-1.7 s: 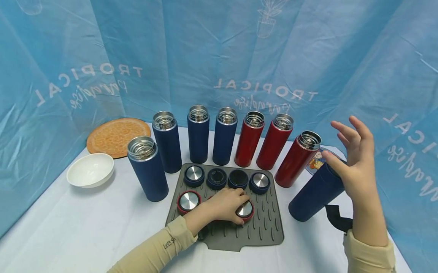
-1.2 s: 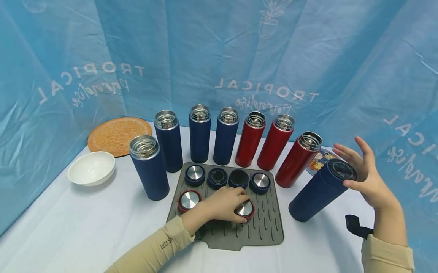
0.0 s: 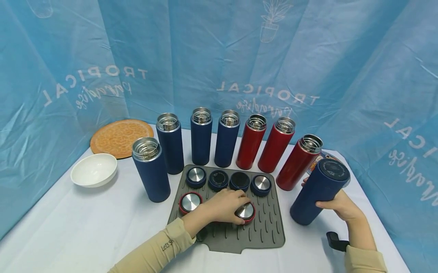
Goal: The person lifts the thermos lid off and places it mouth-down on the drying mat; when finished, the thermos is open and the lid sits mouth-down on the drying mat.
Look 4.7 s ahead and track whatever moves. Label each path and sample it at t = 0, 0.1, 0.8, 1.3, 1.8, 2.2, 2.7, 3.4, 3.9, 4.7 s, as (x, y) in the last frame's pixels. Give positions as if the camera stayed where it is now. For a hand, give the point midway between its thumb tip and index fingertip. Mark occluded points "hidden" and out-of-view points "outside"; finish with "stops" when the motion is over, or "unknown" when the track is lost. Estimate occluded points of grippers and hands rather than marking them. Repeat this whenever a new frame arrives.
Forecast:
dark blue thermos body: (316, 195) (313, 194) (288, 195) (280, 195) stops
dark blue thermos lid: (333, 173) (326, 171) (248, 187) (237, 191) stops
left hand: (243, 211) (243, 211) (239, 190) (233, 192) (231, 193) (231, 191) (232, 190) (234, 193) stops
right hand: (305, 186) (303, 185) (259, 192) (248, 193) stops

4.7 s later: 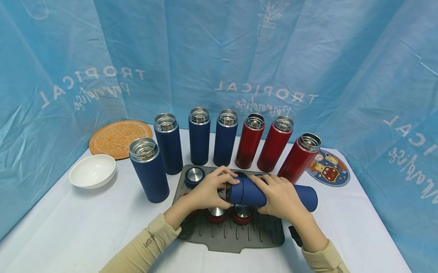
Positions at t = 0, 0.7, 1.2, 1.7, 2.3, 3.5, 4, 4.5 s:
left hand: (231, 194) (233, 187) (232, 182) (232, 178) (230, 173) (229, 175) (229, 191) (227, 187)

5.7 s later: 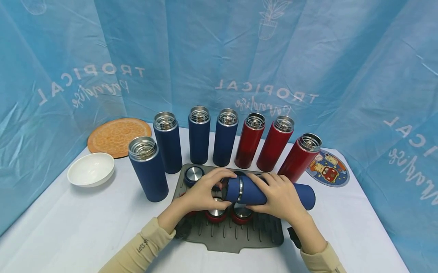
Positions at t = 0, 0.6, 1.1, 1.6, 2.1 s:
dark blue thermos body: (277, 193) (285, 191) (315, 186) stops
dark blue thermos lid: (231, 189) (230, 182) (228, 184) (259, 203) (276, 214)
left hand: (229, 189) (226, 175) (230, 180) (257, 200) (273, 211)
right hand: (243, 190) (261, 188) (308, 175) (320, 173) (321, 173)

